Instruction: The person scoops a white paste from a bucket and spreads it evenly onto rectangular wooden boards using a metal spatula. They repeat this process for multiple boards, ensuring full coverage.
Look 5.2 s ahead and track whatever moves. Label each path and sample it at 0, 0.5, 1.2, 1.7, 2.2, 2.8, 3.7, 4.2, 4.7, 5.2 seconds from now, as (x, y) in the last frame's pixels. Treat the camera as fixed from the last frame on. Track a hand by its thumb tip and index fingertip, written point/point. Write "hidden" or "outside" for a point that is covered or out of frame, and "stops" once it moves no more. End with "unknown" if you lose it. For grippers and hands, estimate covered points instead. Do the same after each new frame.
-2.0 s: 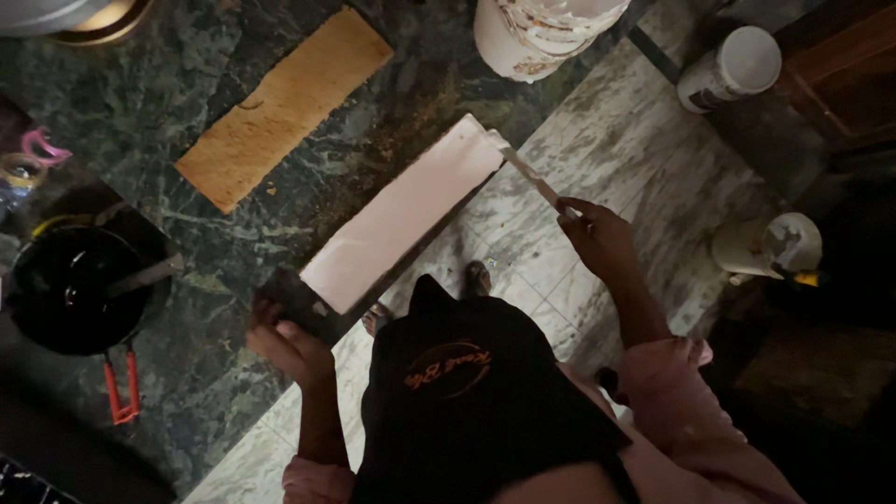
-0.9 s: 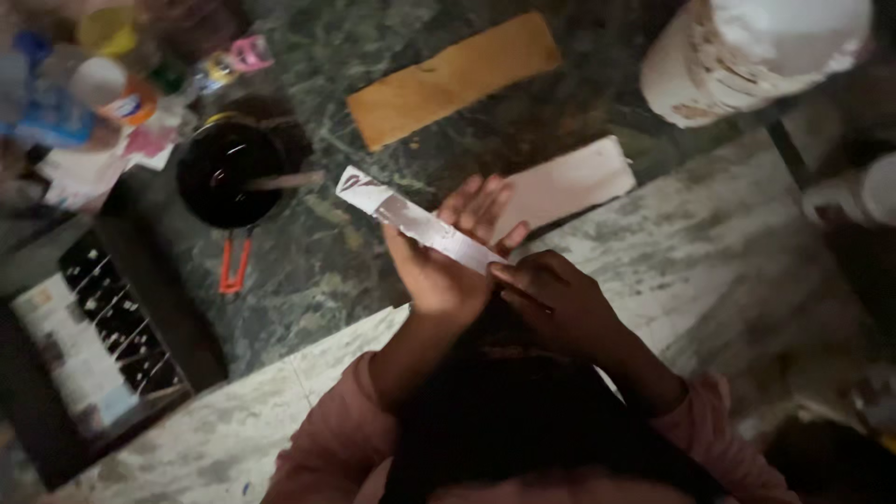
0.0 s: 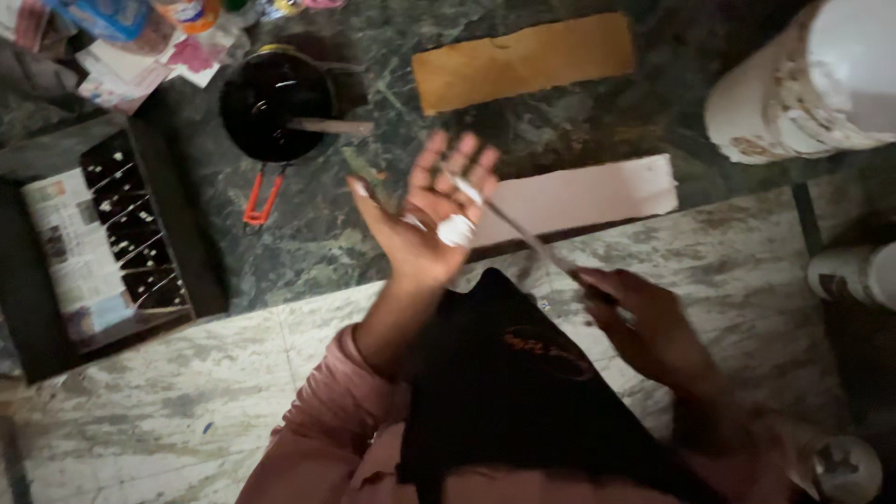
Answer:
metal icing spatula: (539, 248) (548, 259) (491, 260) (577, 248) (778, 167) (793, 167) stops
white frosted rectangular slab: (577, 200) (577, 200) (577, 200) (577, 200) (577, 200) (497, 213) (502, 233) (502, 233) hidden hidden
golden brown rectangular slab: (522, 63) (522, 63) (522, 63) (522, 63) (522, 63) (522, 63) (462, 80) (433, 198) (418, 234) (419, 230)
left hand: (345, 178)/(446, 132) (329, 182)/(433, 135) (450, 225)/(446, 134) (376, 239)/(356, 209) (382, 230)/(363, 216) (409, 234)/(392, 216) (383, 99)/(369, 92) (313, 212)/(308, 201) (321, 250)/(310, 246) (346, 247)/(307, 227)
right hand: (590, 307)/(584, 275) (588, 288)/(606, 315) (540, 296)/(548, 335) (592, 291)/(598, 265) (799, 236)/(805, 235) (600, 187)/(606, 156) (548, 47)/(543, 40) (551, 176)/(552, 145) (507, 223)/(511, 201) (537, 227)/(539, 211)

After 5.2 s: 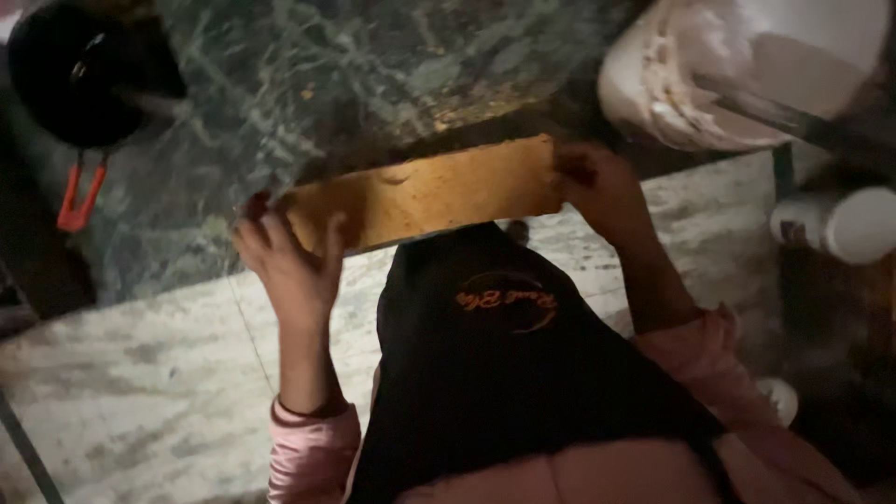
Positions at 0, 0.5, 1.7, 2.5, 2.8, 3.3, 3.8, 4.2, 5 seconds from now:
golden brown rectangular slab: (420, 193) (509, 175) (433, 181) (452, 165) (464, 165) (539, 163) (503, 142) (503, 142) (498, 136)
long black-handled knife: hidden hidden hidden hidden hidden outside hidden hidden (571, 164)
left hand: (337, 220)/(288, 201) (553, 192)/(558, 133) (317, 230)/(298, 208) (318, 218)/(316, 194) (312, 217)/(319, 207) (412, 232)/(376, 194) (408, 246)/(365, 224) (403, 235)/(367, 212) (410, 174)/(384, 155)
right hand: (552, 178)/(553, 157) (633, 190)/(640, 178) (558, 169)/(550, 139) (580, 162)/(579, 127) (643, 166)/(646, 169) (862, 136)/(857, 135) (798, 145)/(803, 142) (717, 300)/(726, 296) (573, 202)/(567, 211)

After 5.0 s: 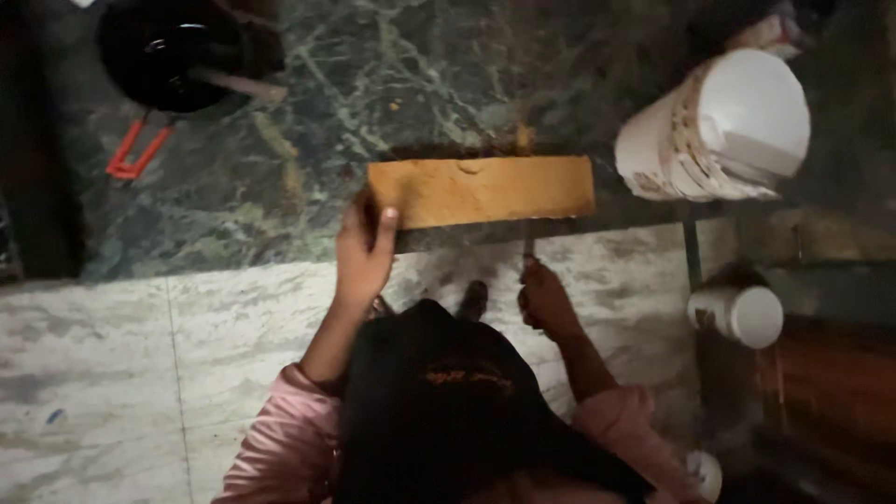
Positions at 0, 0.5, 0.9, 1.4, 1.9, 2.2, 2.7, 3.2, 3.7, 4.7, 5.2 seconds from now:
golden brown rectangular slab: (482, 190) (452, 186) (449, 171) stops
long black-handled knife: (529, 228) (358, 193) (299, 209) (272, 212) (430, 272) (605, 241) (539, 272) (396, 269) (363, 269) (627, 324) (703, 307)
left hand: (390, 207)/(366, 185) (382, 202)/(367, 187) (263, 297)/(270, 286) (243, 354)/(267, 347) (284, 304)/(294, 300) (320, 290)/(326, 287) (328, 294)/(333, 291) (302, 336)/(306, 329) (293, 336)/(296, 327) (351, 290)/(348, 282) (311, 276)/(337, 273)
right hand: (525, 261)/(518, 269) (400, 260)/(402, 284) (351, 269)/(350, 280) (334, 278)/(333, 251) (442, 299)/(446, 279) (598, 319)/(581, 334) (570, 338)/(563, 367) (456, 300)/(466, 317) (456, 304)/(437, 281) (612, 384)/(625, 365) (653, 355)/(647, 346)

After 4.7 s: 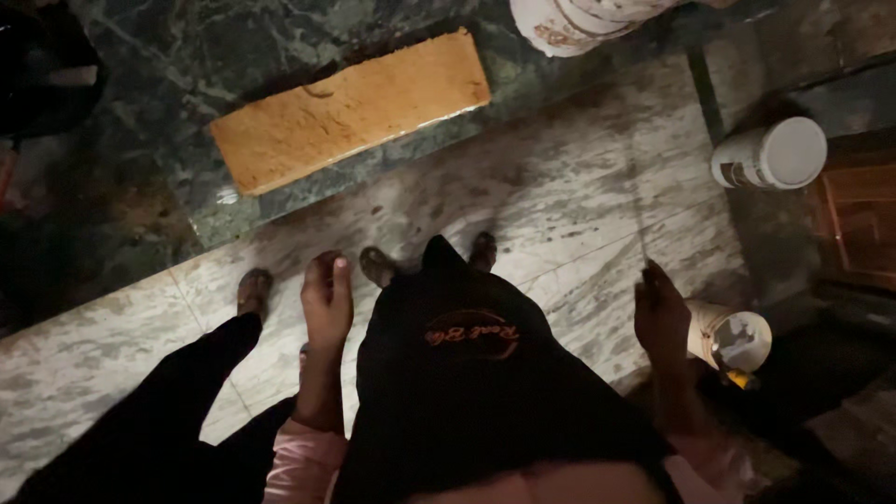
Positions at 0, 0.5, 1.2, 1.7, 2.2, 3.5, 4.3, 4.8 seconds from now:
metal icing spatula: outside outside outside outside outside (659, 49) (554, 109) (532, 163)
white bucket of paste: (581, 22) (581, 22) (581, 22) (581, 22) (581, 22) (486, 20) (529, 25) (505, 39)
long black-handled knife: (641, 217) (726, 174) hidden hidden hidden hidden outside outside
left hand: (341, 262)/(339, 254) (301, 259)/(329, 247) (286, 285)/(278, 296) (324, 292)/(317, 287) (372, 258)/(355, 236) (448, 91)/(448, 97) (462, 125)/(444, 99) (446, 118)/(432, 101)
right hand: (639, 283)/(649, 260) (677, 242)/(671, 233) (694, 152)/(695, 155) (623, 170)/(642, 171) (438, 207)/(431, 182) (729, 102)/(713, 70) (623, 140)/(589, 108) (583, 204)/(562, 171)

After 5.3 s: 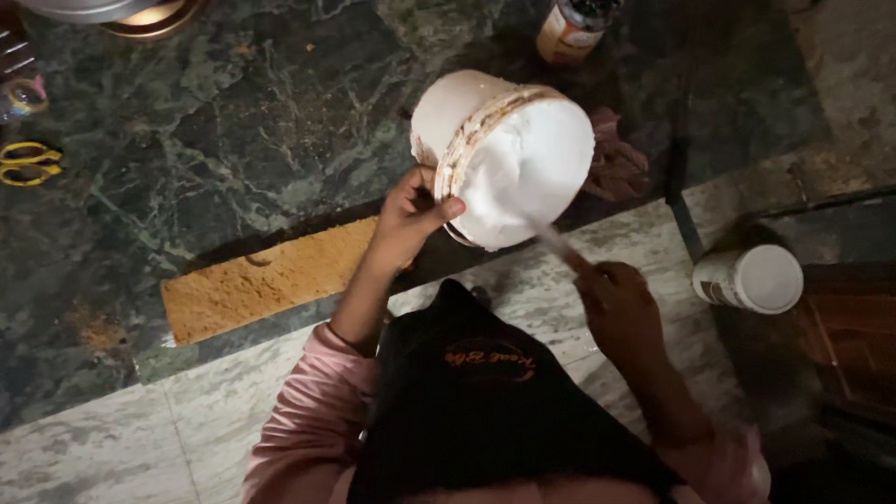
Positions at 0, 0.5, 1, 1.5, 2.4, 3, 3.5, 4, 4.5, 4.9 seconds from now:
metal icing spatula: (553, 244) (574, 218) (526, 268) (499, 235) (393, 179) (636, 137) (542, 188) (540, 259) (530, 208) (383, 234)
white bucket of paste: (503, 158) (528, 149) (463, 133) (225, 255) (225, 255) (428, 126) (428, 153) (446, 148) (393, 120) (393, 120)
left hand: (457, 205)/(446, 194) (468, 219)/(457, 203) (429, 181)/(429, 177) (415, 258)/(419, 245) (338, 343)/(345, 333) (444, 183)/(444, 180) (429, 232)/(412, 214) (448, 216)/(439, 197) (410, 209)/(422, 208) (359, 339)/(371, 339)
right hand: (589, 281)/(588, 273) (653, 259)/(616, 224) (559, 301)/(552, 325) (502, 279)/(496, 293) (424, 235)/(409, 219) (642, 210)/(632, 193) (607, 213)/(598, 202) (575, 283)/(564, 283) (546, 258)/(536, 268) (415, 274)/(389, 259)

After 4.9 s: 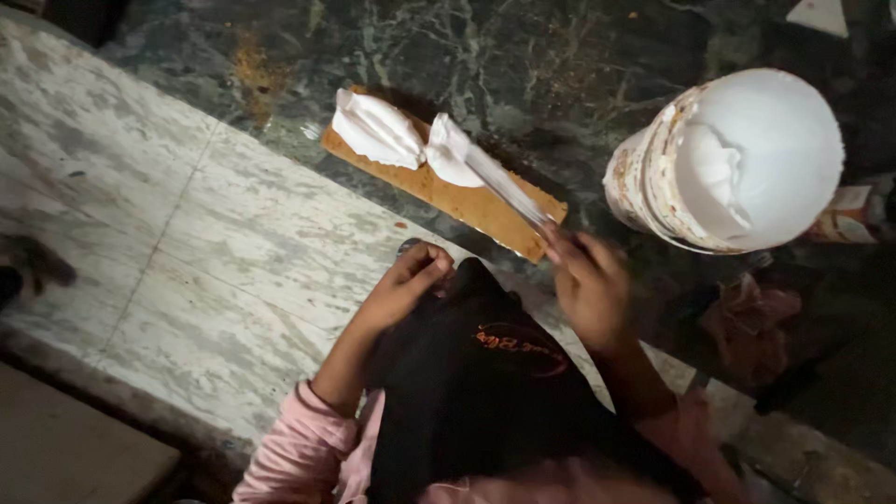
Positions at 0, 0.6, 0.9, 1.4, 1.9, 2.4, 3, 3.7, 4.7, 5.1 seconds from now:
metal icing spatula: (507, 189) (749, 205) (776, 268) (690, 301) (741, 294) (631, 305) (673, 301) (555, 256) (613, 304) (635, 322)
white bucket of paste: (728, 162) (728, 162) (767, 136) (799, 239) (778, 244) (777, 238) (722, 165) (741, 172) (755, 258) (739, 227)
left hand: (446, 261)/(449, 267) (584, 181)/(582, 181) (650, 155)/(643, 133) (636, 262)/(641, 221) (626, 274)/(634, 234) (646, 268)/(633, 242) (628, 181)/(623, 173) (417, 272)/(425, 279) (681, 277)/(692, 239) (676, 242)/(668, 209)
right hand: (554, 257)/(549, 228) (732, 299)/(735, 264) (772, 348)/(772, 325) (710, 364)/(701, 337) (761, 349)/(769, 322) (649, 348)/(629, 328) (690, 365)/(654, 372) (591, 311)/(583, 291) (697, 376)/(694, 359) (654, 385)/(625, 375)

